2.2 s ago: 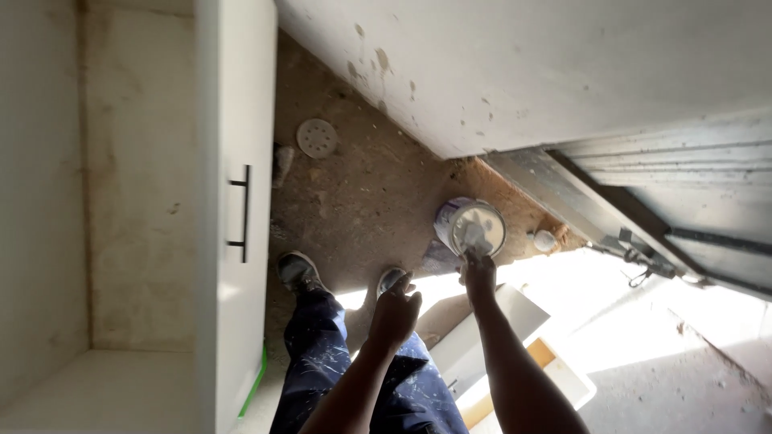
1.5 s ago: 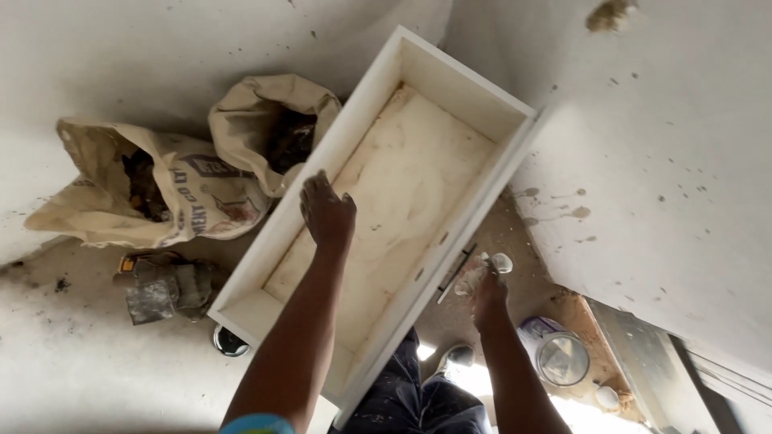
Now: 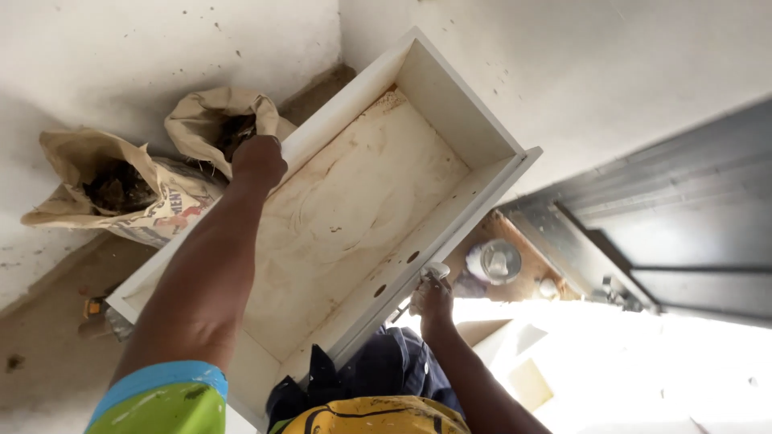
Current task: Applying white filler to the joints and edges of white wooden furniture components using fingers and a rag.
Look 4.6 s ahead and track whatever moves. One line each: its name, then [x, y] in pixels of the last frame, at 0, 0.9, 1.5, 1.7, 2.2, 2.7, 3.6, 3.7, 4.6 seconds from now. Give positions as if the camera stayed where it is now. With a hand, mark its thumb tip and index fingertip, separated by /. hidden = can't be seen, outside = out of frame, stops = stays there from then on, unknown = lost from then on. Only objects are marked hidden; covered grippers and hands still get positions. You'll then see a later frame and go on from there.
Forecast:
large white drawer with black handle: [338, 229] [400, 312] outside outside outside outside outside outside outside
white filler-stained rag: [429, 283] outside outside outside outside outside outside outside outside
left hand: [277, 161]/[272, 159] [420, 267]/[419, 262] outside outside outside outside outside outside outside
right hand: [428, 273]/[424, 279] outside outside outside outside outside outside outside outside

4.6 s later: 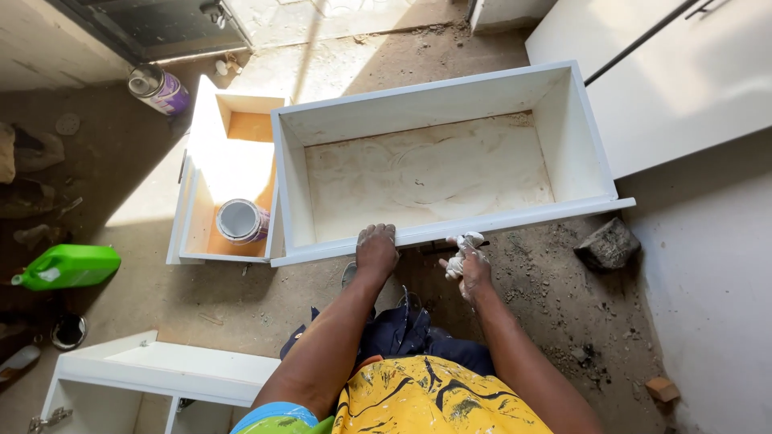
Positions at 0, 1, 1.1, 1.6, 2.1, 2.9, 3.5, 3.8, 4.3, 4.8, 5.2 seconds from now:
large white drawer with black handle: [434, 169] [465, 178] stops
open purple can of white filler: [241, 222] [241, 222] [241, 222] [243, 219] [249, 221] [190, 148] [359, 129] [417, 153] [429, 149] stops
white filler-stained rag: [464, 253] [213, 220] [202, 218] [211, 210] [213, 209] [180, 156] [390, 152] [429, 174] [399, 189] [211, 277] [87, 341]
left hand: [388, 244]/[391, 236] [202, 242]/[212, 246] [198, 237]/[207, 242] [216, 227]/[220, 230] [230, 239]/[233, 237] [173, 180]/[180, 178] [329, 171]/[330, 165] [401, 175]/[395, 174] [375, 187]/[380, 184] [199, 298]/[210, 295] [118, 364]/[116, 351]
right hand: [460, 239]/[450, 243] [202, 222]/[208, 233] [193, 219]/[197, 228] [199, 210]/[210, 216] [201, 205]/[211, 214] [170, 162]/[178, 170] [374, 151]/[368, 159] [414, 174]/[415, 183] [386, 197]/[392, 208] [222, 289]/[226, 272] [101, 347]/[102, 333]

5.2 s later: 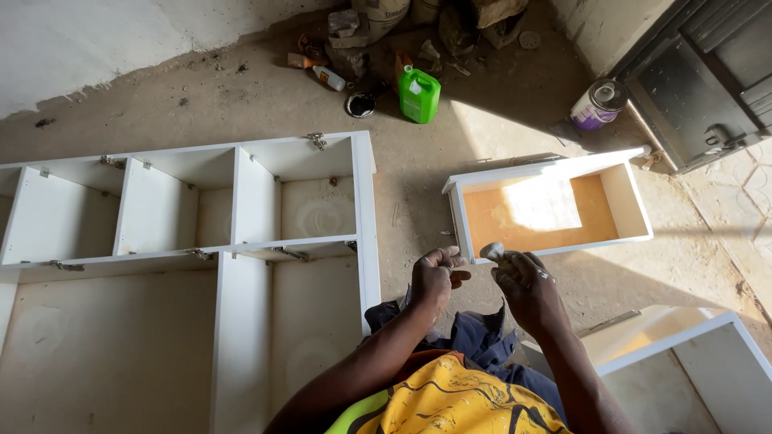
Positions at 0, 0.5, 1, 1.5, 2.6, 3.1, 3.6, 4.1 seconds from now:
white filler-stained rag: [493, 253] [449, 184] [451, 74] outside outside outside outside hidden
worn grey sandpaper sheet: [343, 22] [343, 22] [343, 22] [343, 22] [350, 30] outside outside [565, 63]
left hand: [454, 263]/[460, 252] [416, 205]/[414, 200] [414, 106]/[415, 109] [389, 23]/[391, 28] [357, 34]/[359, 48] outside outside [550, 51]/[540, 62]
right hand: [498, 275]/[499, 260] [453, 199]/[458, 186] [457, 80]/[461, 77] outside outside outside outside [579, 92]/[583, 95]

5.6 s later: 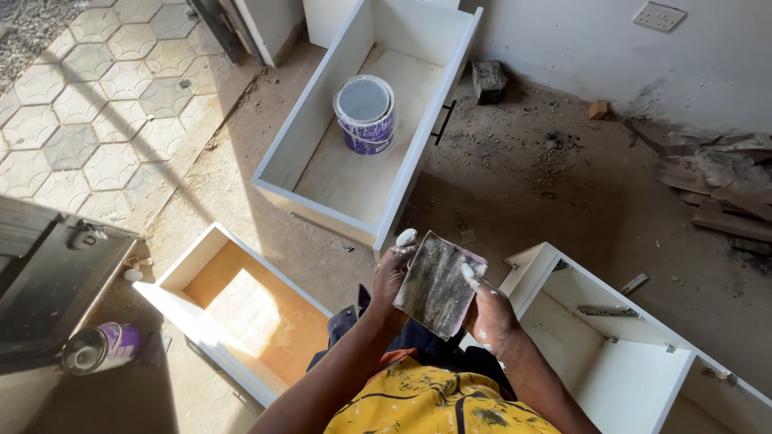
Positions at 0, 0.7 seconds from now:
white filler-stained rag: [405, 242] [470, 111]
worn grey sandpaper sheet: [439, 285] [549, 131]
left hand: [412, 247]/[412, 252] [477, 97]/[471, 97]
right hand: [463, 271]/[457, 266] [558, 127]/[551, 125]

